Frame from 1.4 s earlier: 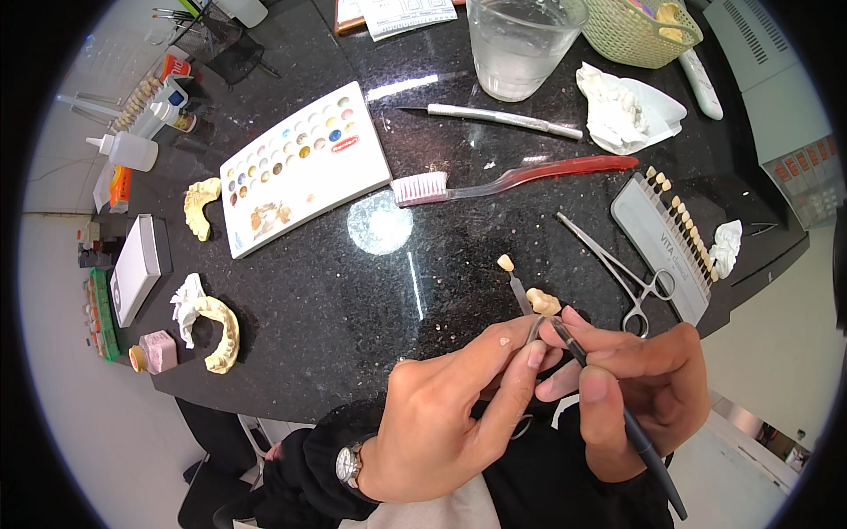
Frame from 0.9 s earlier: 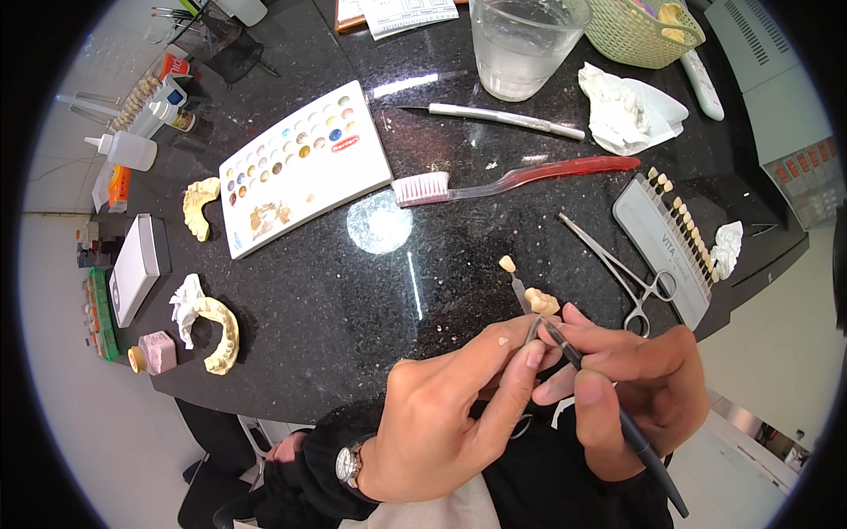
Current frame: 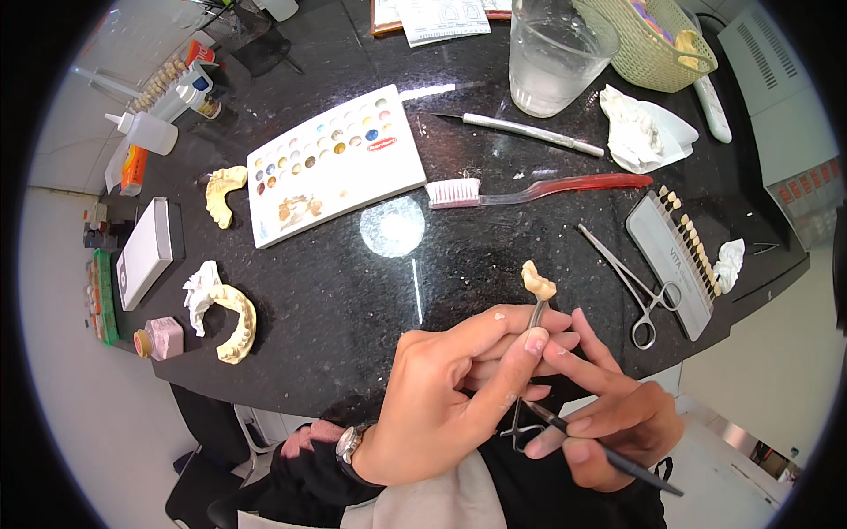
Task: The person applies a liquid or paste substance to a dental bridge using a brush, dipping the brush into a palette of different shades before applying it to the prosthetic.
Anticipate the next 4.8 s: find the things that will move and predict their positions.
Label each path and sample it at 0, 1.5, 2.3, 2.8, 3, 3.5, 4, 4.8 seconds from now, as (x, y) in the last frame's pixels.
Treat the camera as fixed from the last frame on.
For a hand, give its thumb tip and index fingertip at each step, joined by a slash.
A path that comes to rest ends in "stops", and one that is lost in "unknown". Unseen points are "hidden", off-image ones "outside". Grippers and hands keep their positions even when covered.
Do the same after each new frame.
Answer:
dark-handled fine brush: (603, 451) (637, 501) (565, 508) (569, 524) (570, 525) (571, 522) (570, 521) (578, 513)
ivory dental bridge: (537, 282) (490, 339) (463, 417) (481, 422) (482, 422) (484, 418) (484, 416) (465, 423)
steel locking forceps: (523, 377) (477, 450) (443, 447) (460, 450) (461, 450) (462, 447) (461, 445) (444, 451)
left hand: (536, 335)/(550, 317) (483, 396)/(511, 413) (431, 431)/(410, 468) (443, 435)/(446, 474) (442, 434)/(444, 473) (443, 427)/(439, 469) (444, 428)/(444, 468) (427, 441)/(495, 462)
right hand: (562, 439)/(578, 427) (616, 504)/(643, 452) (524, 502)/(567, 446) (520, 513)/(561, 464) (524, 511)/(560, 464) (522, 509)/(562, 460) (521, 507)/(557, 464) (535, 499)/(576, 456)

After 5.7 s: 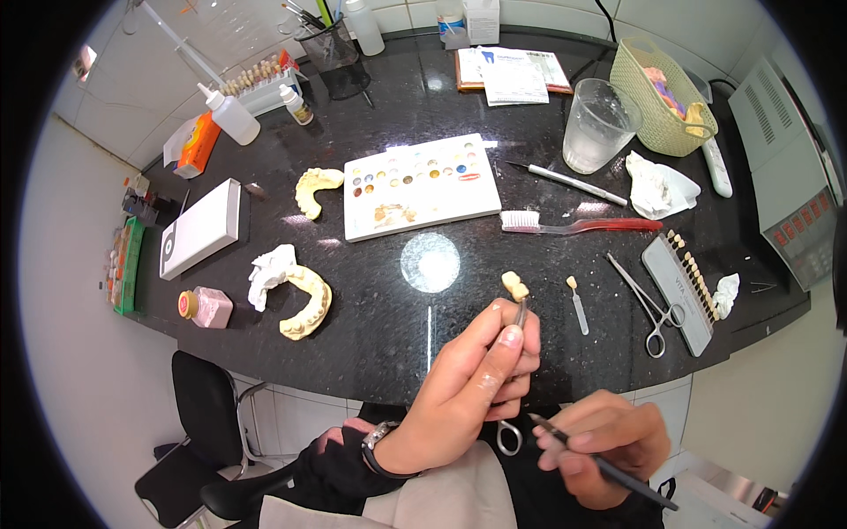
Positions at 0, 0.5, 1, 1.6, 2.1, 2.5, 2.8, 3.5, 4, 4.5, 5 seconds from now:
dark-handled fine brush: (602, 464) (631, 461) (523, 502) (608, 385) (533, 121) (426, 96) (420, 109) (427, 52) (442, 54) (414, 109) (416, 123)
ivory dental bridge: (515, 286) (486, 308) (432, 330) (204, 305) (275, 269) (259, 253) (281, 269) (274, 263) (274, 261) (289, 279) (296, 282)
steel locking forceps: (508, 377) (497, 374) (461, 399) (231, 346) (266, 318) (256, 283) (268, 304) (269, 285) (270, 282) (282, 299) (287, 301)
left hand: (517, 331)/(533, 350) (495, 344)/(509, 349) (441, 367)/(471, 361) (208, 315)/(243, 335) (260, 282)/(292, 297) (256, 267)/(275, 258) (282, 277)/(294, 268) (272, 270)/(285, 267) (269, 264)/(285, 277) (285, 280)/(300, 288) (285, 285)/(302, 291)
right hand: (565, 456)/(596, 430) (606, 431)/(626, 416) (482, 489)/(527, 477) (572, 328)/(583, 304) (500, 126)/(525, 111) (381, 147)/(389, 143) (377, 166)/(384, 155) (400, 79)/(405, 71) (412, 84)/(419, 79) (380, 160)/(381, 147) (381, 177)/(377, 164)

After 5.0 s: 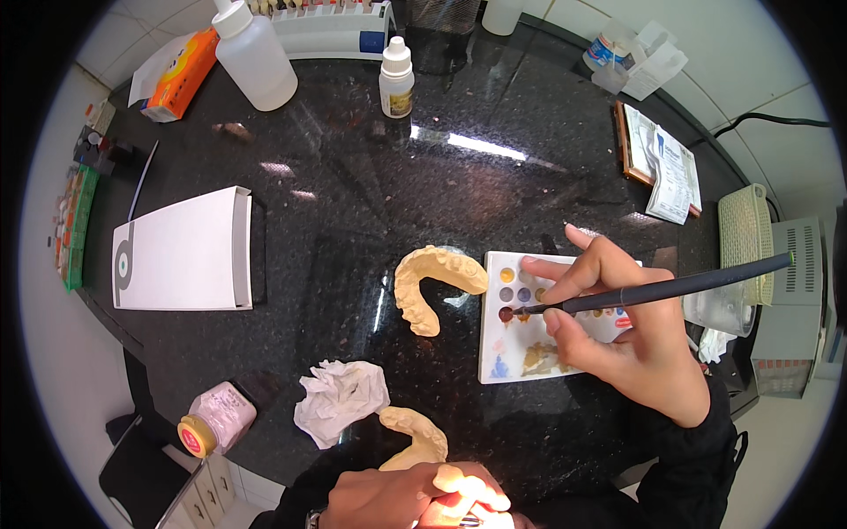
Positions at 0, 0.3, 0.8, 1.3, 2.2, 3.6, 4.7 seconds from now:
dark-handled fine brush: (654, 291) (655, 300) (654, 301) (653, 299) (705, 441) outside outside
ivory dental bridge: (457, 481) (462, 482) (465, 484) (466, 481) (566, 501) (588, 513) (592, 509)
steel locking forceps: (468, 521) (470, 520) (469, 519) (470, 519) outside hidden hidden
left hand: (448, 492)/(468, 491) (451, 503)/(464, 496) (452, 496)/(459, 492) (458, 491)/(466, 486) (565, 522)/(566, 519) (587, 517)/(615, 499) (592, 516)/(614, 499)
right hand: (564, 318)/(564, 296) (561, 322)/(562, 283) (561, 322)/(560, 290) (564, 321)/(561, 296) (708, 439)/(689, 439) outside outside

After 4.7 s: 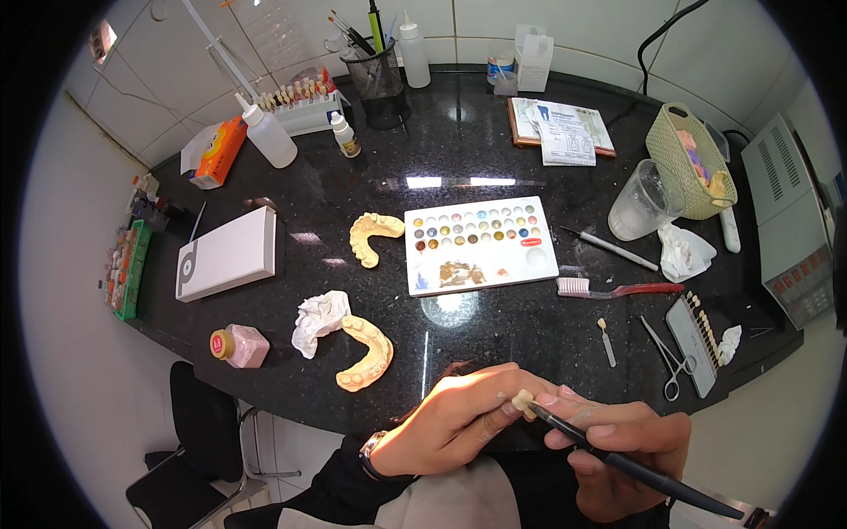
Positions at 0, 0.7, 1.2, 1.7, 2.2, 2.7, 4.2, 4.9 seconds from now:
dark-handled fine brush: (633, 467) (632, 468) (634, 466) (631, 468) (632, 466) (713, 378) (481, 171) (485, 165)
ivory dental bridge: (524, 403) (524, 403) (527, 404) (525, 403) (527, 402) (528, 405) (508, 387) (509, 384)
left hand: (525, 411)/(553, 394) (526, 413)/(552, 398) (525, 412)/(555, 394) (526, 412)/(556, 392) (529, 411)/(553, 398) (527, 413)/(557, 407) (483, 393)/(499, 399) (483, 393)/(504, 397)
right hand: (573, 457)/(606, 419) (574, 459)/(605, 422) (574, 456)/(606, 419) (569, 460)/(600, 425) (575, 457)/(606, 420) (685, 365)/(690, 337) (441, 229)/(445, 227) (451, 221)/(459, 223)

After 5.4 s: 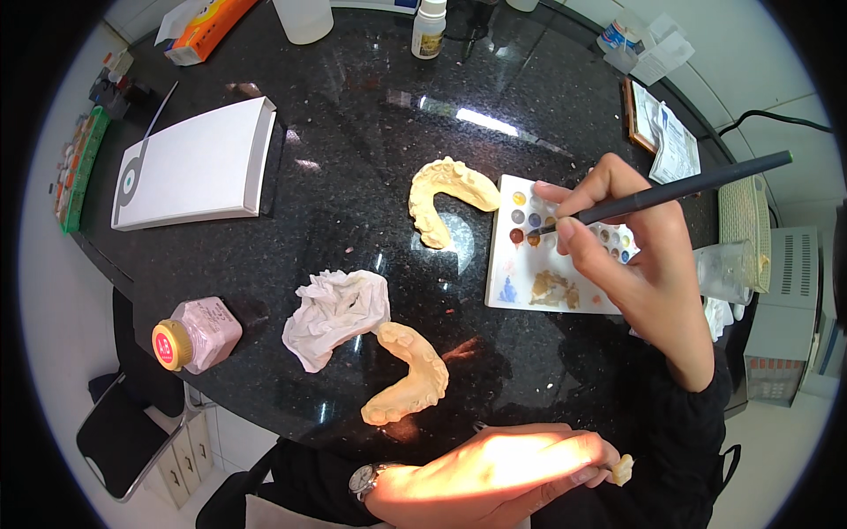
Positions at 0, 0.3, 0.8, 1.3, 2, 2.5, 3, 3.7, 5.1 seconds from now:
dark-handled fine brush: (659, 194) (653, 190) (688, 197) (720, 443) outside outside stops
ivory dental bridge: (621, 469) (621, 469) (615, 458) (575, 427) (575, 465) (575, 456) stops
left hand: (589, 475)/(600, 476) (585, 476)/(594, 471) (591, 470)/(598, 467) (568, 450)/(596, 425) (567, 464)/(605, 447) (565, 458)/(601, 439) (563, 461)/(601, 438) (562, 460)/(604, 435) (579, 466)/(597, 441)
right hand: (571, 228)/(577, 232) (563, 228)/(565, 229) (613, 209)/(615, 216) (705, 448)/(703, 415) outside/(668, 518) outside/(656, 515) outside/(659, 518) outside/(659, 507) outside/(662, 501)

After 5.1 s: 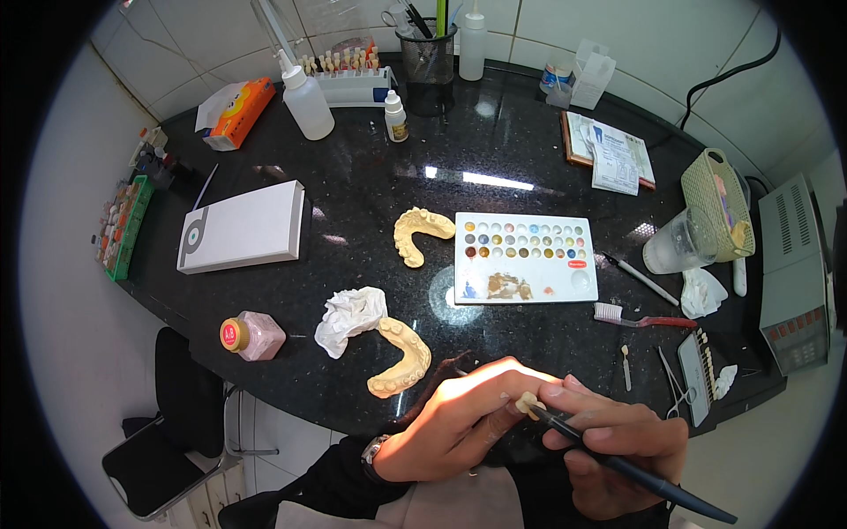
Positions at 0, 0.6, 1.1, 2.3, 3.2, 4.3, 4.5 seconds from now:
dark-handled fine brush: (631, 469) (631, 469) (636, 471) (641, 472) (649, 467) stops
right hand: (567, 461)/(605, 426) (564, 467)/(591, 435) (572, 467)/(613, 428) (572, 467)/(617, 425) (581, 478)/(623, 420) stops

